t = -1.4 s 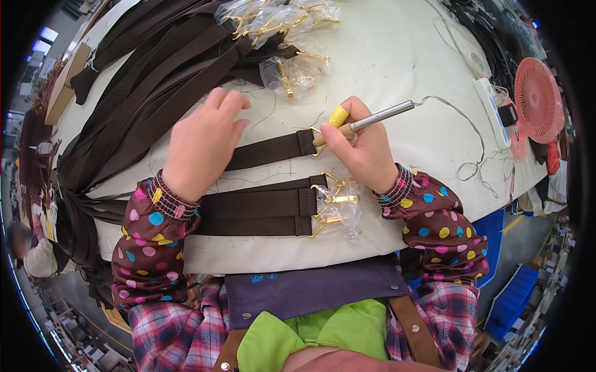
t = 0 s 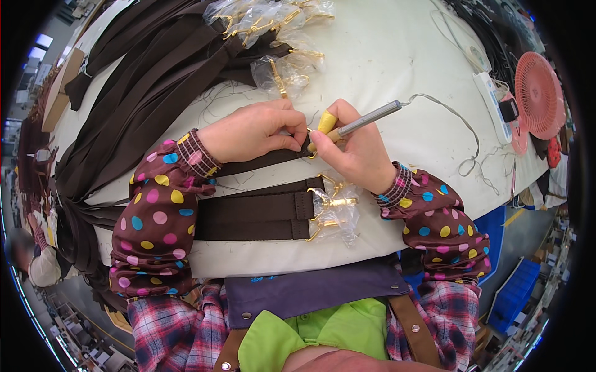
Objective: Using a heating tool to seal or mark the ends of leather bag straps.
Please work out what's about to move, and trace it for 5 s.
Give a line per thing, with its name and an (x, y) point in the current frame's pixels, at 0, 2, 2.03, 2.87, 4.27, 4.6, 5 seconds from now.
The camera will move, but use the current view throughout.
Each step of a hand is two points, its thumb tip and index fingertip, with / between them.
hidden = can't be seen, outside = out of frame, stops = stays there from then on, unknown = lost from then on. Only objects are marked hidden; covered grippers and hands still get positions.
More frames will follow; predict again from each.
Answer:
corded heating pen with silver handle: (361, 122) (354, 119) (354, 119) (363, 115) (360, 117) (360, 115) (343, 140)
brown strap with gold clasp: (253, 163) (252, 163) (252, 163) (258, 165) (260, 164) (281, 156) (276, 158)
left hand: (293, 149)/(294, 138) (291, 132)/(284, 127) (291, 132)/(284, 127) (297, 133)/(288, 128) (289, 137)/(281, 128) (265, 172)/(261, 161) (258, 160)/(258, 149)
right hand: (312, 137)/(325, 130) (304, 130)/(325, 121) (305, 129)/(326, 120) (316, 121)/(331, 119) (312, 125)/(329, 119) (311, 122)/(327, 116) (318, 141)/(325, 118)

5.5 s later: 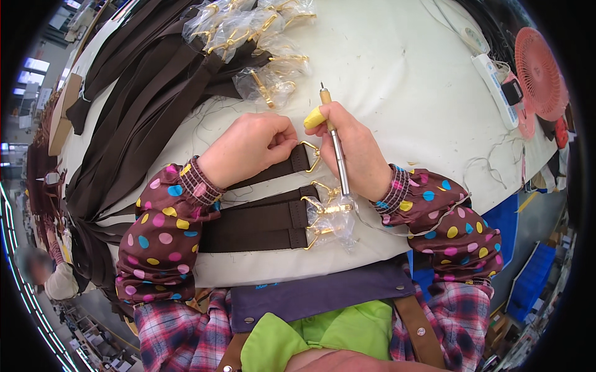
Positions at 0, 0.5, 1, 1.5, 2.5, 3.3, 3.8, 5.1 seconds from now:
corded heating pen with silver handle: (336, 141) (331, 138) (327, 138) (328, 139) (353, 120) (344, 119) (343, 120) (351, 116)
brown strap with gold clasp: (265, 174) (275, 170) (277, 168) (284, 162) (282, 167) stops
left hand: (289, 148)/(286, 144) (283, 151)/(284, 143) (281, 152)/(279, 143) (268, 167)/(268, 160) (287, 152)/(280, 147) (285, 148)/(279, 146) (285, 148)/(279, 146) (289, 146)/(284, 142)
right hand: (328, 136)/(317, 117) (318, 137)/(309, 117) (314, 140)/(308, 120) (314, 138)/(308, 119) (307, 130)/(320, 122) (303, 132)/(317, 124) (303, 133)/(317, 123) (307, 127)/(322, 119)

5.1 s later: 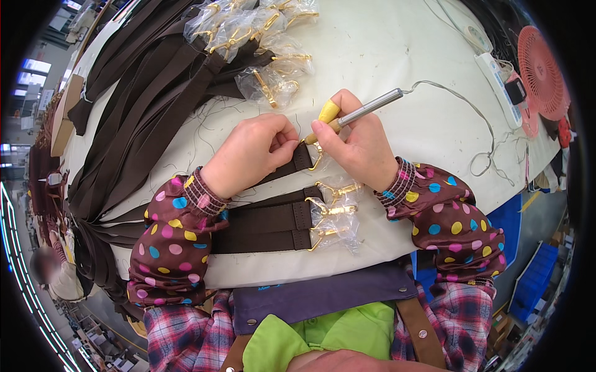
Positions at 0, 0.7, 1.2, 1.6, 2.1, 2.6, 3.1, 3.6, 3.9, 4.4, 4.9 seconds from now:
corded heating pen with silver handle: (356, 115) (353, 115) (351, 116) (352, 115) (356, 140) (359, 142) (358, 191) (367, 169) (405, 138) (346, 141) (356, 147)
brown strap with gold clasp: (283, 168) (264, 176) (264, 177) (263, 176) (286, 156) (287, 178) (228, 232) stops
brown strap with gold clasp: hidden hidden hidden hidden hidden hidden hidden hidden (161, 175) (178, 210) (230, 173)
brown strap with gold clasp: hidden hidden hidden hidden hidden hidden hidden hidden hidden (176, 117) (240, 95)
left hand: (293, 145)/(288, 142) (293, 144)/(287, 145) (293, 142)/(286, 145) (291, 141)/(286, 142) (299, 164)/(290, 144) (283, 176)/(279, 165) (224, 81)/(212, 65) (225, 75)/(203, 68) (260, 120)/(257, 103) (281, 186)/(292, 160) (247, 105)/(243, 92)
right hand: (312, 127)/(327, 119) (310, 126)/(323, 120) (309, 127)/(322, 120) (309, 126)/(322, 120) (321, 137)/(327, 121) (323, 151)/(325, 135) (330, 203)/(330, 186) (337, 182)/(340, 164) (367, 136)/(370, 127) (321, 150)/(318, 123) (338, 152)/(333, 137)

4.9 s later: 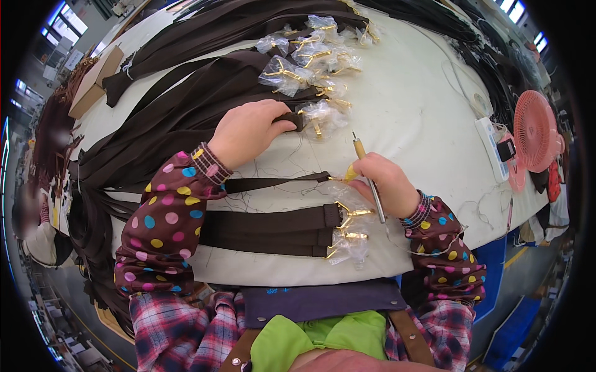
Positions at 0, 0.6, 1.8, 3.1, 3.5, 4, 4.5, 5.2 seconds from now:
corded heating pen with silver handle: (371, 181) (361, 176) (376, 158) (371, 181) (352, 181) (379, 172) (361, 154) (351, 160)
brown strap with gold clasp: (261, 182) (308, 184) (305, 193) (300, 188) (298, 188) (301, 184) (289, 189) (292, 189)
brown strap with gold clasp: (287, 119) (224, 146) stops
left hand: (290, 129)/(288, 117) (286, 195)/(298, 183) (316, 169)/(312, 166) (285, 205)/(285, 197) (296, 202)/(296, 176) (292, 185)/(306, 153) (297, 166)/(290, 165) (298, 164)/(291, 163)
right hand: (355, 184)/(354, 171) (345, 183)/(349, 167) (335, 162)/(346, 161) (350, 179)/(350, 168) (333, 190)/(338, 166) (360, 168)/(359, 157) (319, 167)/(321, 161) (314, 175)/(325, 164)

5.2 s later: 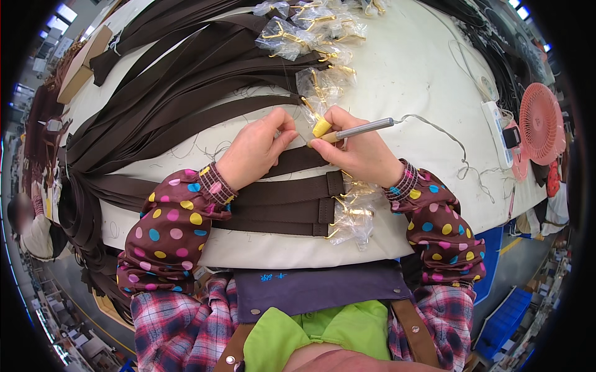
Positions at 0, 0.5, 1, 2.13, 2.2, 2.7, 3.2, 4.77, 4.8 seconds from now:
corded heating pen with silver handle: (354, 131) (360, 131) (377, 159) (371, 151) (369, 150) (401, 147) (374, 136) (368, 137) (368, 137)
brown strap with gold clasp: (289, 162) (290, 160) (301, 153) (303, 147) (305, 154) (305, 155) (314, 152) stops
left hand: (296, 134)/(288, 134) (291, 130)/(284, 131) (300, 158)/(301, 139) (310, 145)/(314, 118) (308, 162)/(313, 136) (308, 164)/(312, 146) (309, 160)/(303, 154) stops
right hand: (313, 146)/(325, 135) (319, 141)/(330, 132) (345, 149)/(344, 139) (350, 147)/(351, 134) (350, 147)/(350, 134) (359, 127)/(347, 106) (333, 147)/(341, 140) (328, 149)/(342, 142) (328, 149)/(342, 142)

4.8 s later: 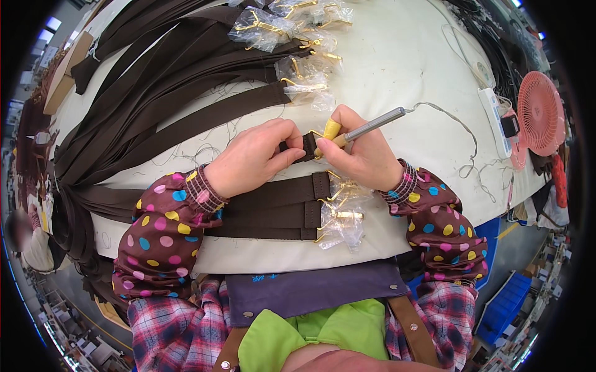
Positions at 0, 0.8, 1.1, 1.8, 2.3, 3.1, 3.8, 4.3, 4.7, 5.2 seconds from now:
brown strap with gold clasp: (305, 149) (281, 163) (282, 162) (280, 161) (279, 161) (283, 156) (283, 157) (285, 156) (285, 155) (280, 159)
left hand: (298, 153)/(291, 147) (291, 160)/(292, 150) (291, 155)/(291, 147) (294, 149)/(292, 142) (295, 147)/(292, 139) (296, 137)/(288, 133) (295, 134)/(288, 131) (292, 131)/(289, 130) (292, 129)/(289, 126) (290, 142)/(284, 133)
right hand: (317, 146)/(332, 137) (314, 147)/(328, 140) (313, 148)/(328, 139) (314, 146)/(328, 138) (314, 145)/(328, 138) (317, 132)/(331, 128) unknown

